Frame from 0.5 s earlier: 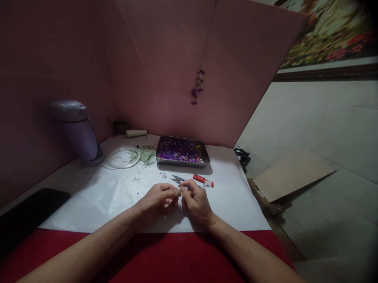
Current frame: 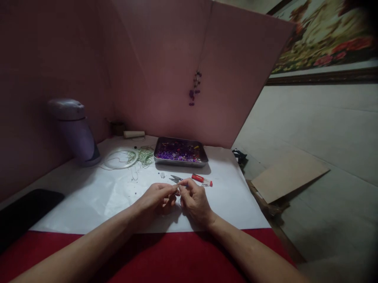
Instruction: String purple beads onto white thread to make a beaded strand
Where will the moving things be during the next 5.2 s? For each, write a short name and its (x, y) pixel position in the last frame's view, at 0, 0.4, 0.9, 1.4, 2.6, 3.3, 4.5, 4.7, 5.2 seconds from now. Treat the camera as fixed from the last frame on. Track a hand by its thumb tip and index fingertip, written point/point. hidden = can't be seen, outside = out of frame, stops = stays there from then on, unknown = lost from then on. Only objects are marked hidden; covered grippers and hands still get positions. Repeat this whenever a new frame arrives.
white thread: (178, 190) (177, 190) (171, 188) (179, 190) (173, 196) (179, 189) (175, 188) (176, 190) (181, 194)
left hand: (179, 187)/(178, 197) (179, 185)/(171, 192) (172, 182)/(164, 187) (177, 198)/(165, 199) (171, 184)/(165, 188) (178, 194)/(180, 196) (178, 187)/(175, 195) (177, 189)/(174, 196) (180, 195)/(179, 197)
right hand: (179, 186)/(178, 188) (182, 183)/(179, 181) (183, 187)/(178, 187) (184, 174)/(177, 164) (183, 192)/(183, 196) (182, 185)/(179, 188) (177, 194)/(176, 189) (181, 191)/(178, 192) (184, 186)/(182, 189)

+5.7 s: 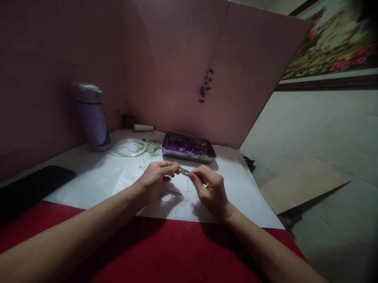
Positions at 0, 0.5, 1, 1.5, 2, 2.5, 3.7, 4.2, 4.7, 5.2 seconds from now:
white thread: (184, 177) (181, 174) (176, 175) (177, 180) (179, 181) (183, 181) (189, 179) (194, 178) (188, 181) (179, 185)
left hand: (181, 167)/(180, 170) (181, 168)/(183, 169) (177, 166)/(175, 167) (181, 170)/(177, 174) (182, 174)/(180, 178) (180, 179)/(184, 184) (187, 181)/(184, 187) (192, 185)/(189, 189) (186, 176)/(183, 177) (184, 176)/(180, 178)
right hand: (190, 175)/(187, 180) (174, 191)/(174, 189) (184, 185)/(179, 187) (184, 185)/(176, 184) (183, 183)/(179, 182) (187, 181)/(186, 168) (203, 164)/(202, 156) (203, 162)/(204, 154) (201, 166)/(195, 166) (181, 183)/(182, 189)

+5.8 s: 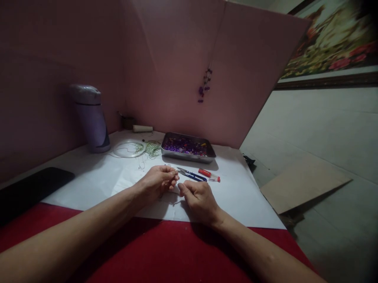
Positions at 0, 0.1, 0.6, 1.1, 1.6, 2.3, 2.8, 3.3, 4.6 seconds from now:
white thread: (177, 185) (176, 186) (175, 192) (177, 199) (180, 210) (182, 213) (179, 205) (185, 191) (189, 192)
left hand: (179, 174)/(177, 175) (179, 174)/(177, 175) (179, 173)/(178, 174) (184, 176)/(180, 178) (187, 183)/(184, 185) (191, 188)/(185, 193) (184, 174)/(180, 180) (187, 178)/(182, 185) (185, 177)/(185, 180)
right hand: (180, 184)/(181, 198) (178, 186)/(181, 201) (175, 207)/(188, 218) (187, 184)/(185, 189) (187, 174)/(189, 185) (190, 173)/(189, 180) (183, 176)/(186, 168) (191, 183)/(181, 170) (189, 178)/(187, 180)

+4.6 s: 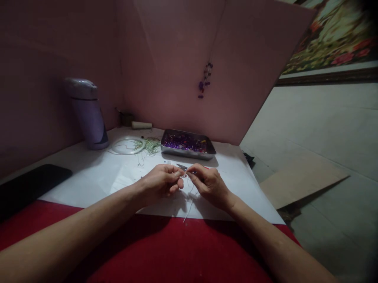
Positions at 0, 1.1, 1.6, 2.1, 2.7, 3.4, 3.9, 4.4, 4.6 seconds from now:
white thread: (189, 189) (189, 191) (188, 191) (184, 191) (183, 194) (183, 192) (191, 188) stops
left hand: (185, 173)/(185, 177) (188, 182)/(187, 176) (187, 175)/(184, 178) (182, 174)/(179, 174) (180, 170)/(177, 171) (183, 171)/(179, 173) (186, 176)/(187, 179) (186, 180)/(188, 183) (186, 182)/(188, 183)
right hand: (189, 175)/(187, 176) (190, 175)/(187, 177) (189, 176)/(184, 174) (185, 181)/(186, 185) (183, 184)/(183, 187) (187, 182)/(186, 183) (190, 169)/(191, 175) (192, 167)/(193, 174) (193, 167)/(193, 173)

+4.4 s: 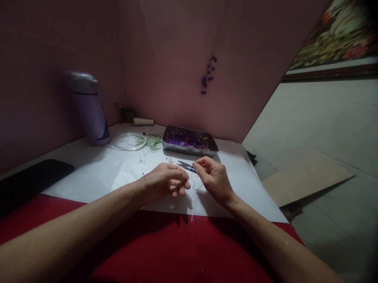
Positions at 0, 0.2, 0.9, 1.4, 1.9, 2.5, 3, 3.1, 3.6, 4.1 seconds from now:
white thread: (194, 185) (194, 185) (187, 190) (187, 191) (193, 185) (192, 186) (193, 185) (193, 185) (194, 184) (190, 188)
left hand: (188, 177)/(190, 180) (188, 178)/(190, 180) (182, 173)/(181, 171) (182, 171)/(180, 170) (188, 172)/(189, 175) (187, 172)/(191, 174) (186, 178)/(190, 176) (185, 179)/(190, 176) (188, 174)/(192, 177) (184, 168)/(183, 171)
right hand: (195, 164)/(195, 170) (195, 163)/(195, 169) (190, 177)/(188, 181) (189, 180)/(189, 186) (193, 163)/(196, 173) (189, 167)/(195, 173) (191, 164)/(197, 172) (192, 164)/(197, 172) (192, 163)/(198, 171) (187, 171)/(192, 176)

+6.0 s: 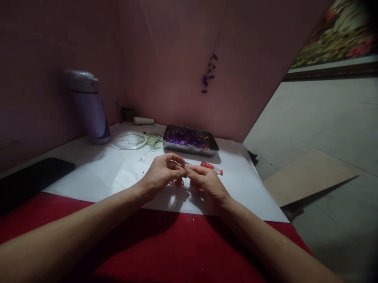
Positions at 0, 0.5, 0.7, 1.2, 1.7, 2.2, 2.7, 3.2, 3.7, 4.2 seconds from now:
white thread: (186, 173) (188, 175) (191, 175) (198, 178) (201, 178) (187, 176) (186, 181) (186, 184) (183, 189) (185, 188)
left hand: (188, 174)/(185, 164) (191, 176)/(185, 166) (192, 173)/(189, 174) (184, 188)/(188, 193) (186, 189)/(188, 193) (187, 162)/(187, 165) (185, 162)/(185, 166) (188, 166)/(188, 163) (187, 164)/(186, 166) (189, 166)/(189, 166)
right hand: (185, 166)/(181, 173) (191, 162)/(194, 169) (194, 160)/(196, 166) (205, 153)/(205, 155) (211, 151)/(209, 152) (188, 166)/(186, 173) (186, 167)/(189, 173) (188, 166)/(191, 173) (187, 167)/(190, 173) (187, 169)/(189, 176)

